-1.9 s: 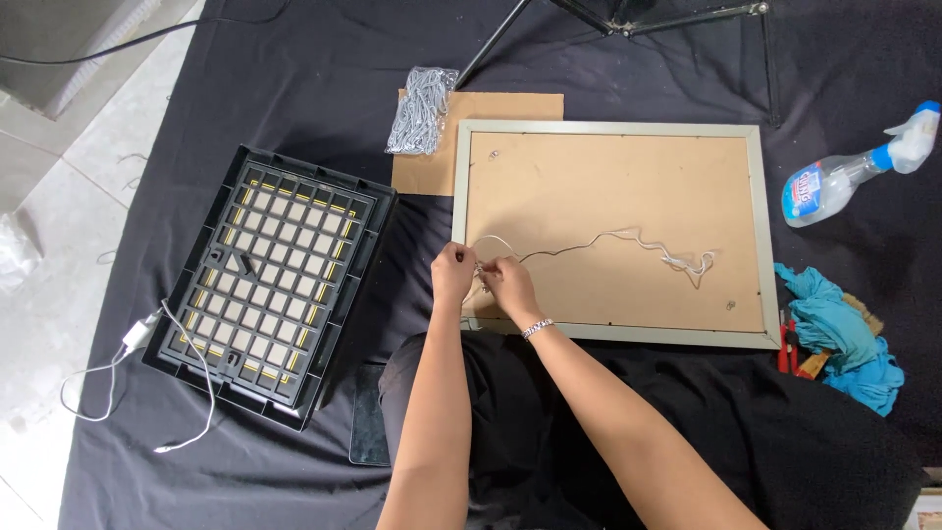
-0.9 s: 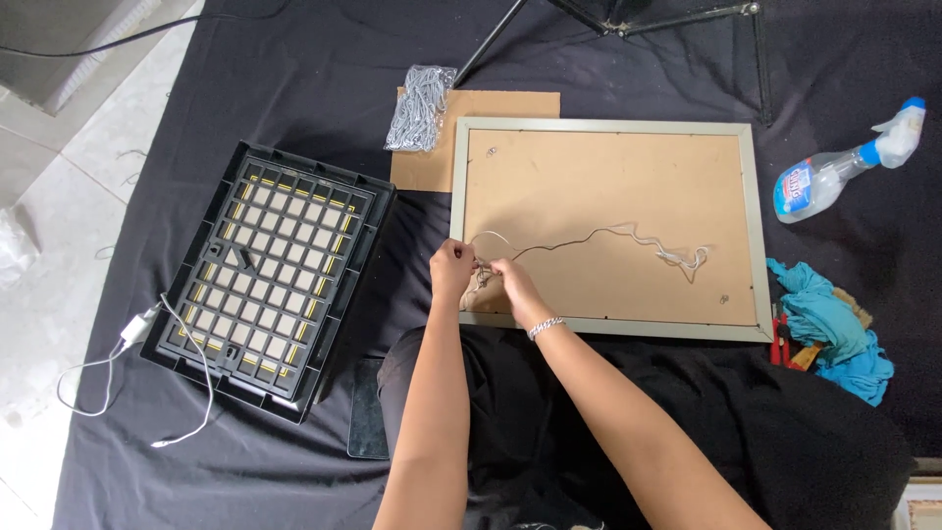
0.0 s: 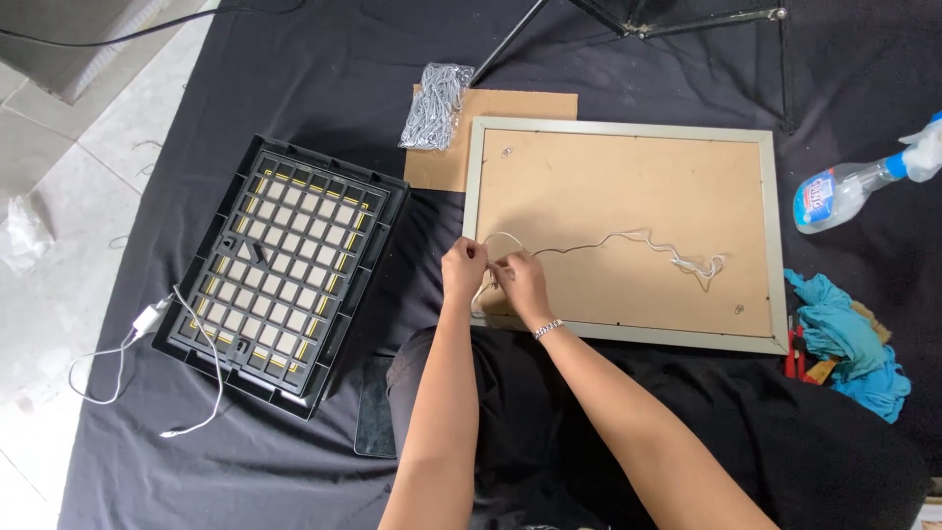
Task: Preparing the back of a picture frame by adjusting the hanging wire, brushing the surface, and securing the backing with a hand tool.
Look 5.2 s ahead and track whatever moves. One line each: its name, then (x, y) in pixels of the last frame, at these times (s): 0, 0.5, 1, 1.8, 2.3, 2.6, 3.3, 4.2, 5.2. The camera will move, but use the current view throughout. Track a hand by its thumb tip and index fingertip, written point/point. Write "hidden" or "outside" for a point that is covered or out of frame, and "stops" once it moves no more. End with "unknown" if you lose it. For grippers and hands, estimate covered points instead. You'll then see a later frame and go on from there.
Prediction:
white hanging string: (615, 236) (618, 237) (615, 238) (614, 239) (575, 252) (585, 255) (511, 272) (895, 218) (836, 233)
larger turquoise cloth: (836, 321) (836, 321) (836, 321) (836, 321) (836, 321) (836, 321) (836, 321) (836, 321) (800, 293)
left hand: (483, 250)/(479, 256) (484, 250)/(482, 257) (479, 249)/(482, 258) (481, 253)/(482, 258) (476, 251)/(480, 256) (475, 248)/(477, 252) (439, 235)/(445, 234) (569, 305)/(575, 297) (589, 299)/(590, 295)
right hand: (491, 266)/(497, 265) (499, 269)/(503, 266) (485, 319)/(500, 321) (493, 281)/(500, 280) (566, 255)/(565, 262) (634, 274)/(672, 262) (523, 285)/(524, 282) outside (810, 298)/(830, 286)

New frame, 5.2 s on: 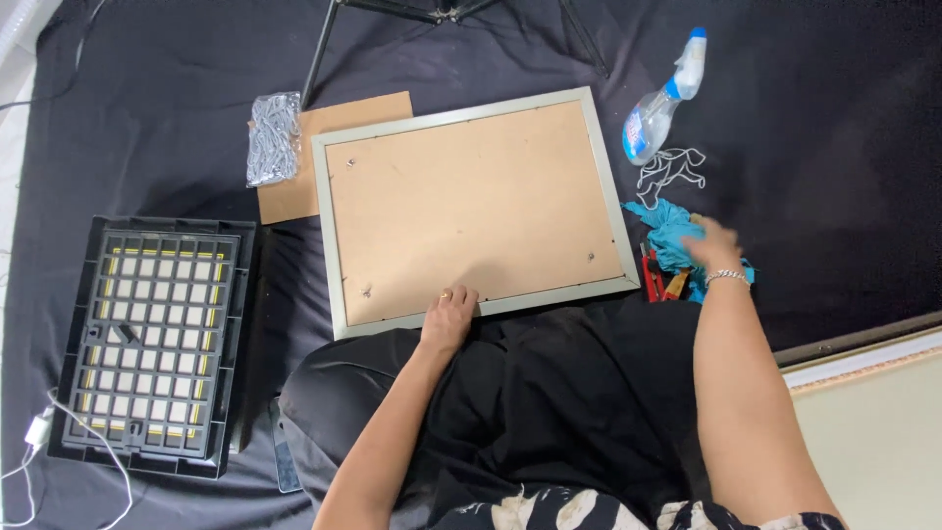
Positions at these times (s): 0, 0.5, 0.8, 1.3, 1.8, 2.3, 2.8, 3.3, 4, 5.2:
larger turquoise cloth: (673, 233) (735, 180) (681, 230) stops
paintbrush with red-tipped handle: (676, 284) (676, 284) (689, 280) (764, 232) (620, 296) (629, 290) (523, 307) (330, 318) (618, 243) (640, 216)
left hand: (469, 301)/(469, 296) (470, 313)/(471, 303) (466, 321)/(472, 304) (467, 315)/(464, 304) (355, 309)/(332, 310) (346, 297)/(333, 290) (290, 294)/(290, 290) (298, 309)/(294, 311) (319, 290)/(318, 293) (335, 282)/(335, 283)
right hand: (680, 236)/(697, 219) (727, 195)/(765, 184) (674, 267)/(737, 245) (747, 256)/(758, 241) (626, 271)/(638, 265) (645, 263)/(658, 268) (523, 289)/(542, 300) (333, 307)/(338, 307) (626, 219)/(635, 224) (658, 184)/(668, 179)

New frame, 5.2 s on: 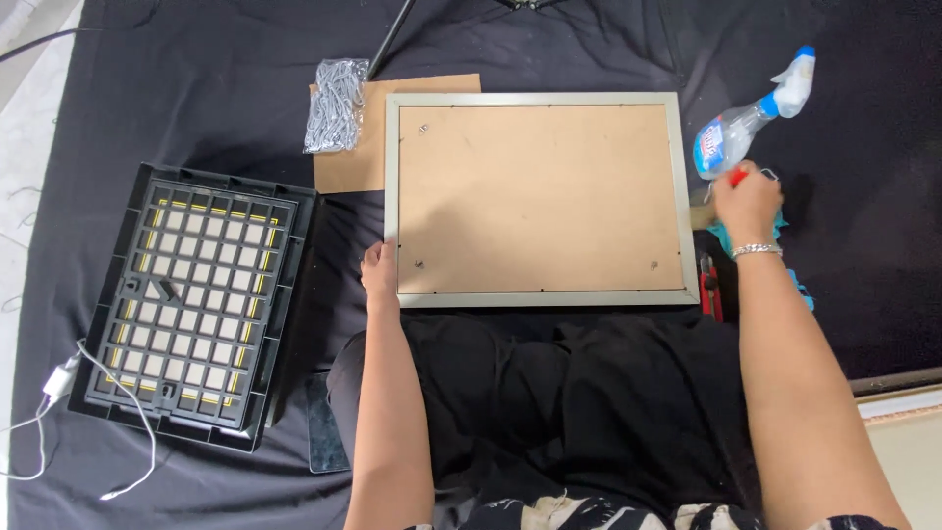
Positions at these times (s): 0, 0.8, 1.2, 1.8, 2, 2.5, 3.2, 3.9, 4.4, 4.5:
paintbrush with red-tipped handle: (717, 200) (388, 173) (612, 157) (568, 125) (447, 118) (494, 109) (586, 89) (411, 102) (419, 228) (426, 261)
left hand: (391, 242)/(385, 245) (387, 242)/(389, 246) (390, 238)/(387, 243) (391, 242)/(391, 246) (392, 240)/(392, 244) (385, 242)/(387, 243) (386, 242)/(385, 245) (392, 239)/(393, 246) (366, 224)/(367, 243) (354, 233)/(365, 244)
right hand: (725, 177)/(734, 173) (393, 156)/(395, 156) (616, 140)/(621, 148) (566, 122)/(574, 132) (441, 117)/(449, 123) (502, 90)/(503, 94) (580, 86)/(591, 81) (406, 88)/(418, 106) (419, 220)/(424, 229) (423, 255)/(427, 262)

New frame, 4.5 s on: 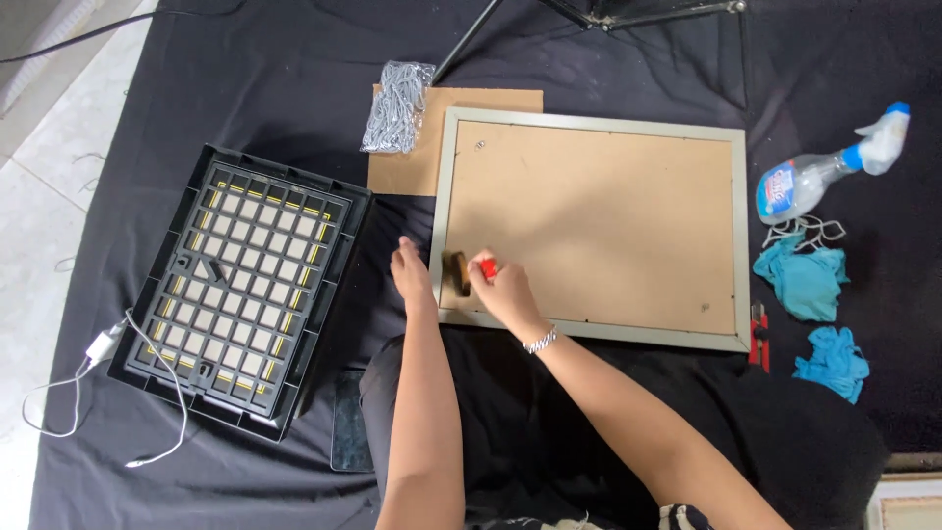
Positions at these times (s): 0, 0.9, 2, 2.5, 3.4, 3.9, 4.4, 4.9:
paintbrush with red-tipped handle: (471, 272) (763, 292) (468, 282) (810, 301) (714, 275) (712, 272) (709, 270) (607, 261)
left hand: (401, 235)/(408, 245) (421, 254)/(417, 261) (421, 253)/(407, 255) (428, 264)/(421, 254) (444, 254)/(459, 257) (402, 251)/(404, 248) (357, 265)/(357, 250) (371, 249)/(357, 238)
right hand: (469, 266)/(472, 273) (782, 284)/(778, 282) (471, 279)/(471, 275) (799, 288)/(807, 291) (728, 272)/(731, 271) (731, 269)/(732, 267) (728, 266)/(730, 262) (604, 258)/(612, 260)

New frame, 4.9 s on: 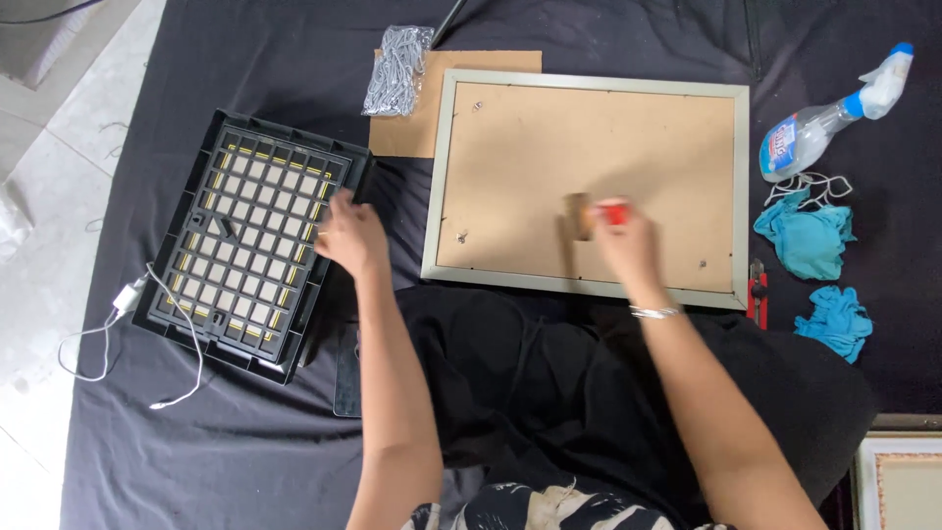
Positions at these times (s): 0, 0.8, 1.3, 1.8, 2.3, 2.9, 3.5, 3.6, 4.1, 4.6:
paintbrush with red-tipped handle: (593, 216) (529, 256) (747, 252) (757, 265) (770, 134) (723, 88) (472, 63) (487, 72) (482, 200) (638, 268)
left hand: (366, 209)/(352, 197) (436, 231)/(410, 216) (441, 236)/(411, 217) (443, 231)/(407, 215) (443, 225)/(412, 215) (449, 224)/(417, 212) (449, 217)/(426, 212) (446, 214)/(427, 211) stops
right hand: (590, 213)/(599, 216) (534, 241)/(537, 245) (766, 235)/(766, 235) (758, 241)/(774, 261) (773, 114)/(785, 123) (715, 80)/(728, 75) (475, 44)/(481, 48) (489, 49)/(498, 57) (489, 190)/(491, 200) (649, 253)/(657, 270)

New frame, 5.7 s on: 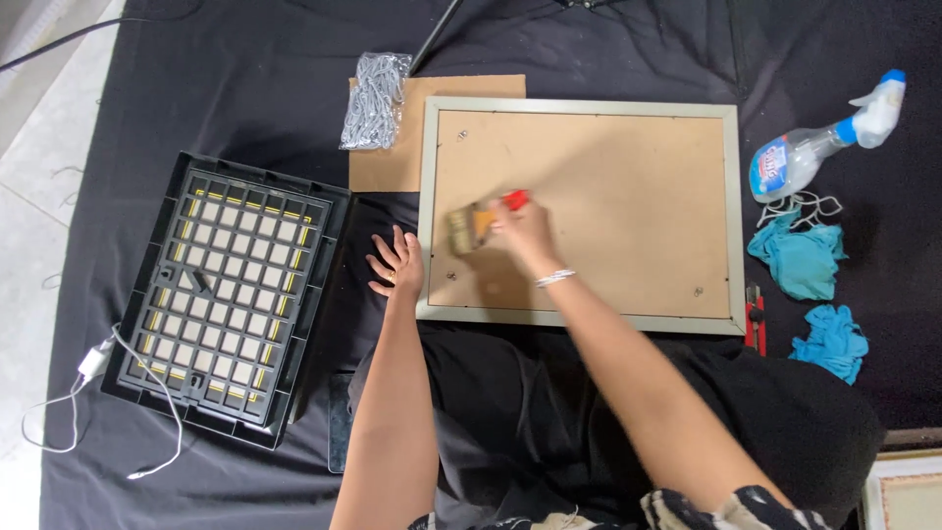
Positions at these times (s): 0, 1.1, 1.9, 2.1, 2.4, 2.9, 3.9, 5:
paintbrush with red-tipped handle: (484, 219) (418, 168) (738, 116) (648, 109) (465, 109) (550, 97) (734, 117) (509, 283)
left hand: (407, 232)/(392, 229) (419, 233)/(390, 226) (429, 241)/(389, 228) (430, 239)/(391, 229) (434, 239)/(394, 228) (432, 237)/(391, 228) (436, 240)/(389, 230) (403, 231)/(386, 227)
right hand: (492, 200)/(496, 209) (423, 148)/(428, 159) (733, 109)/(740, 107) (646, 108)/(657, 104) (459, 100)/(466, 103) (556, 77)/(560, 84) (729, 104)/(740, 107) (501, 278)/(516, 296)

